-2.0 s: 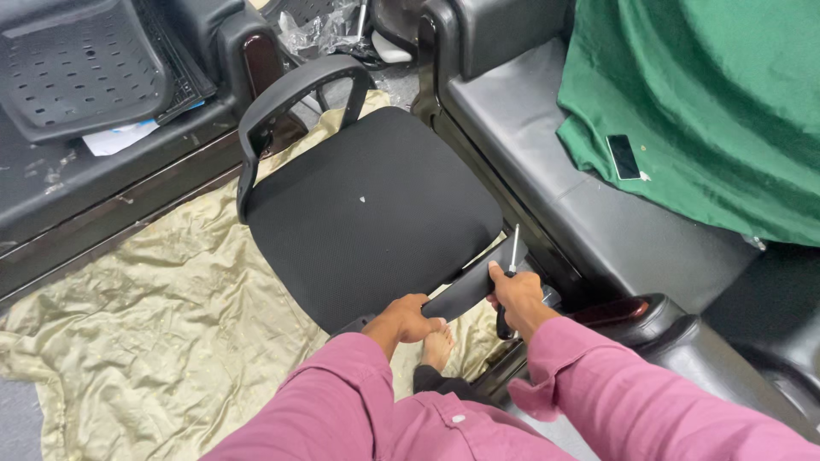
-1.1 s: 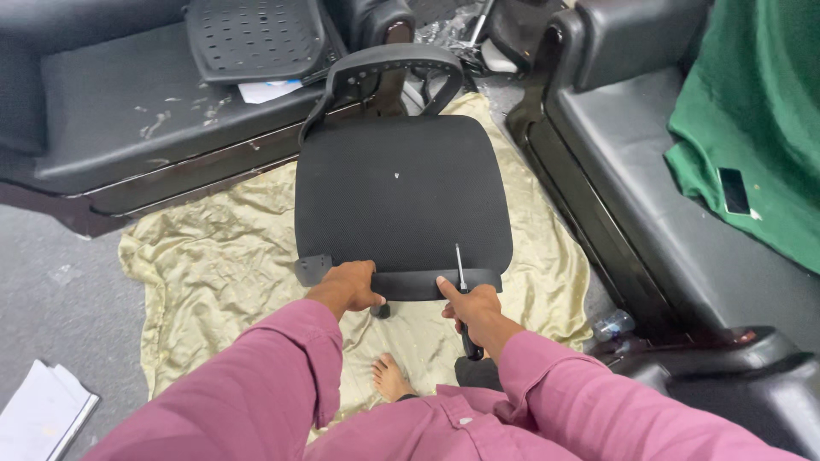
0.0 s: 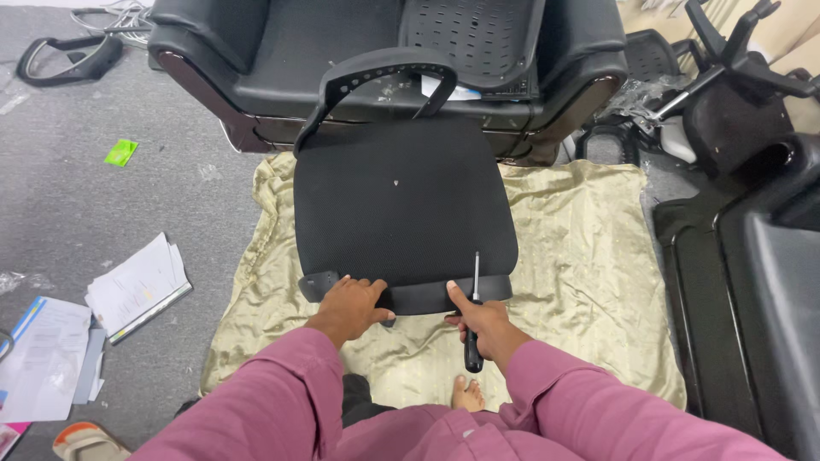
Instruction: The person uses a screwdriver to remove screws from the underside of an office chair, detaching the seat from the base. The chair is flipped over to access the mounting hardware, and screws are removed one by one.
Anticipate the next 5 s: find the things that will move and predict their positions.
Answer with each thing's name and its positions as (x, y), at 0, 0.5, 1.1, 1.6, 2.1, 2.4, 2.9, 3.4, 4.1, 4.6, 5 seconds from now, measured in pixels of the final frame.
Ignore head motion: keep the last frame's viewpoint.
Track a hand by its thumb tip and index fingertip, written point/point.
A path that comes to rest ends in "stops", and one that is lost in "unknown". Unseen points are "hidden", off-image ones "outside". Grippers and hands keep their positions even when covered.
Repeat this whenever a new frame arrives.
black office chair: (404, 202) (327, 156) (299, 123) (291, 112) (268, 79) (254, 44) (222, 1) outside outside outside outside
black-handled screwdriver: (474, 314) (403, 260) (368, 217) (352, 222) (312, 181) (314, 117) (284, 1) outside outside outside outside
left hand: (394, 314)/(382, 287) (327, 266)/(313, 242) (282, 229)/(271, 203) (269, 218)/(277, 213) (232, 179)/(236, 160) (230, 88)/(233, 63) outside outside outside outside outside
right hand: (449, 284)/(458, 310) (393, 224)/(392, 253) (365, 179)/(360, 217) (384, 181)/(358, 203) (358, 136)/(314, 148) (354, 73)/(323, 80) outside outside outside outside outside

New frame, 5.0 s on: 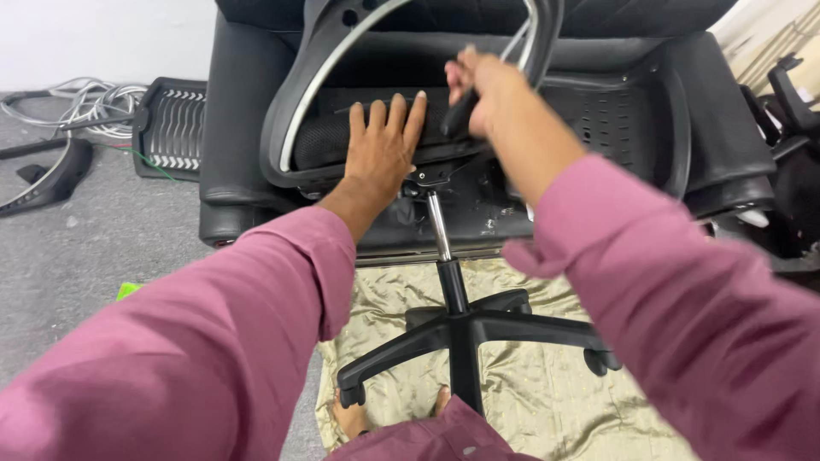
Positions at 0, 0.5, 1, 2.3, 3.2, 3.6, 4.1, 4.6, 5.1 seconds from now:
black office chair: (429, 160) (465, 152) (459, 154) (473, 161) (478, 169) (478, 166) (453, 176) (431, 146) (401, 142)
black-handled screwdriver: (477, 90) (487, 347) (455, 370) (517, 360) (481, 307) (472, 305) (473, 309) (535, 257) (595, 181)
left hand: (409, 169)/(419, 93) (437, 158)/(453, 77) (441, 161)/(452, 81) (462, 175)/(471, 91) (468, 174)/(462, 107) (462, 171)/(455, 105) (435, 168)/(428, 105) (380, 146)/(340, 95) (334, 126)/(295, 104)
right hand: (470, 50)/(459, 57) (475, 318)/(470, 325) (447, 337)/(447, 360) (514, 332)/(505, 351) (507, 284)/(494, 288) (501, 294)/(487, 294) (504, 294)/(495, 296) (563, 224)/(549, 231) (594, 128)/(608, 148)

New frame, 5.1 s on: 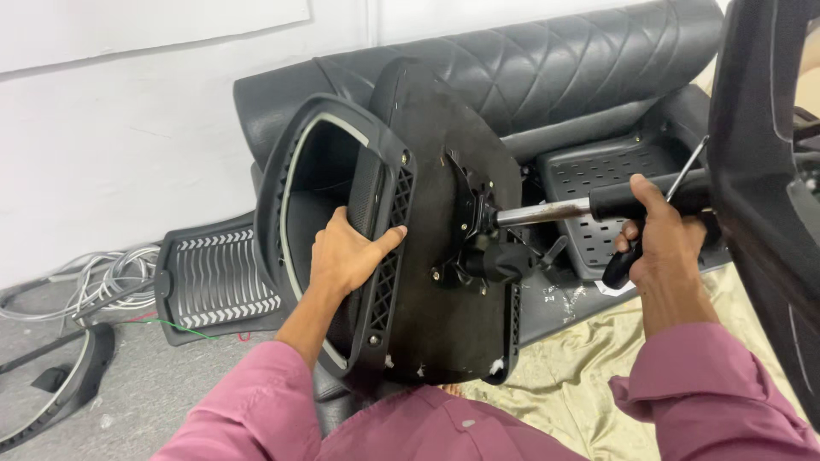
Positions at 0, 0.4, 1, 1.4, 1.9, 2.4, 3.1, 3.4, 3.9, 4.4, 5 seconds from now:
black office chair: (461, 230) (430, 222) (433, 210) (438, 213) (439, 218) (443, 209) (435, 211) (440, 223) (450, 227) (451, 228) (454, 237)
black-handled screwdriver: (647, 224) (561, 153) (561, 106) (567, 137) (519, 206) (542, 138) (466, 278) (433, 343) (445, 350) (450, 363) (450, 369)
left hand: (404, 233)/(357, 219) (357, 247)/(301, 257) (354, 241)/(316, 261) (367, 244)/(327, 260) (375, 246)/(328, 267) (371, 245)/(341, 276) (376, 284)/(334, 254) (393, 340)/(381, 293) (393, 345)/(391, 297) (400, 361)/(385, 322) (397, 355)/(382, 329)
right hand: (632, 182)/(647, 193) (532, 125)/(558, 128) (517, 86)/(546, 86) (534, 110)/(568, 112) (494, 186)/(520, 183) (517, 112)/(535, 125) (439, 255)/(444, 262) (411, 307)/(407, 332) (442, 359)/(440, 354) (464, 373)/(459, 361) (456, 378)/(453, 364)

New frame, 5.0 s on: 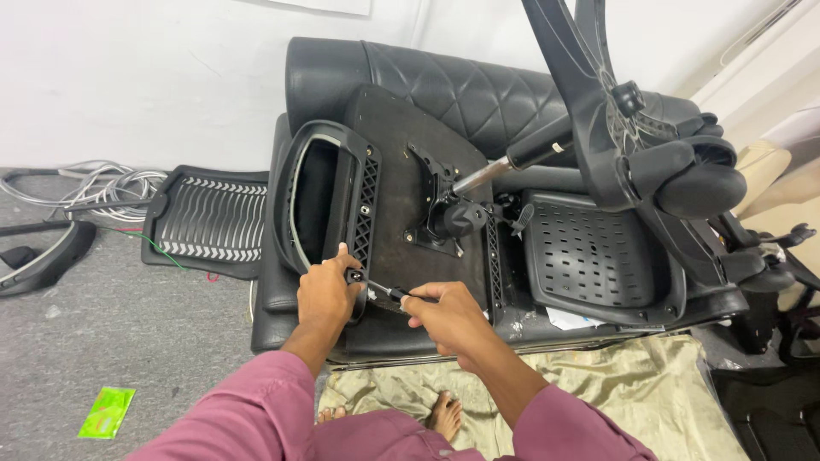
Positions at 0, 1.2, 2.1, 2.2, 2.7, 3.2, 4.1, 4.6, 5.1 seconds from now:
black office chair: (436, 205) (436, 199) (439, 194) (438, 195) (439, 193) (438, 197) (448, 197) (435, 192) (448, 193)
black-handled screwdriver: (402, 297) (398, 281) (400, 278) (400, 274) (407, 260) (405, 269) (416, 261) (409, 262) (418, 253)
left hand: (360, 288)/(354, 264) (365, 285)/(359, 266) (370, 283)/(368, 275) (371, 280)/(368, 273) (361, 284)/(363, 270) (370, 285)/(367, 271) (361, 282)/(361, 262) (362, 277)/(361, 270) (372, 288)/(367, 263)
right hand: (405, 300)/(405, 299) (405, 270)/(407, 284) (399, 260)/(405, 277) (400, 245)/(408, 271) (403, 236)/(425, 267) (398, 256)/(425, 246) (407, 260)/(421, 259) (416, 237)/(418, 258) (406, 252)/(421, 239)

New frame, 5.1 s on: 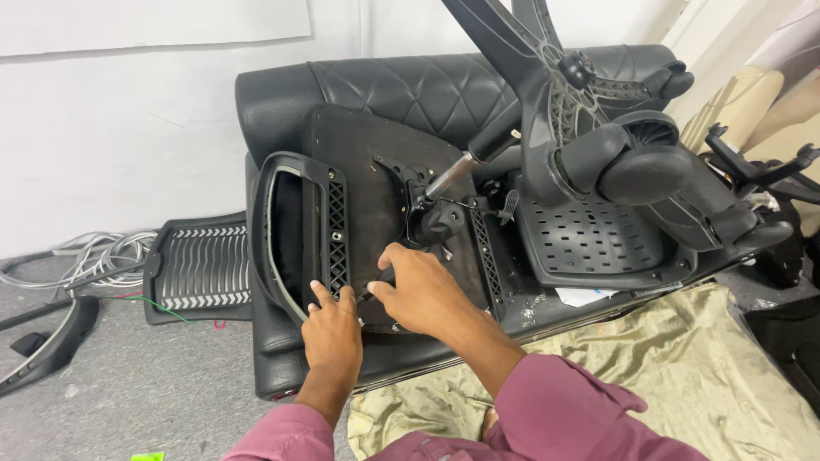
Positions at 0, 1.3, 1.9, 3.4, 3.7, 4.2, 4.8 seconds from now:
left hand: (357, 319)/(346, 294) (347, 320)/(343, 302) (340, 321)/(337, 305) (361, 296)/(352, 297) (361, 298)/(358, 290) stops
right hand: (372, 282)/(388, 264) (372, 269)/(391, 257) (391, 259)/(402, 243) (372, 261)/(386, 233) (382, 257)/(391, 230) (375, 265)/(391, 235) (374, 267)/(385, 229)

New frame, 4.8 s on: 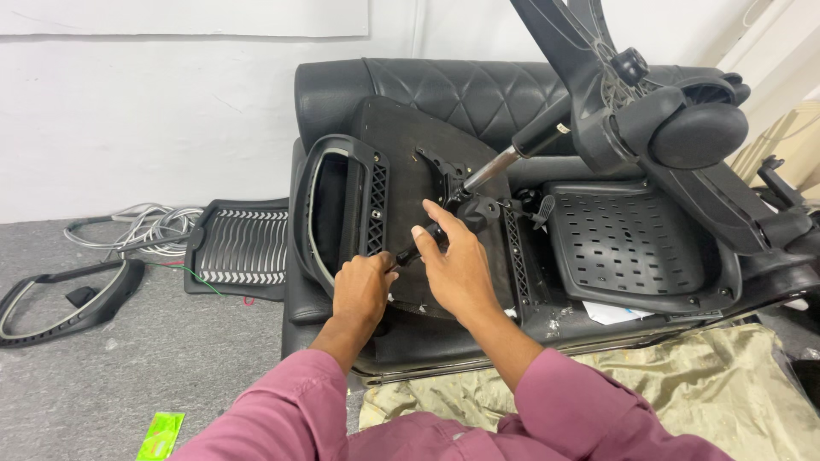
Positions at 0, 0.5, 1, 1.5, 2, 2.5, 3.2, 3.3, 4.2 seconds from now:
left hand: (396, 274)/(390, 266) (395, 275)/(394, 263) (392, 275)/(395, 261) (378, 288)/(387, 252) (393, 274)/(388, 269) stops

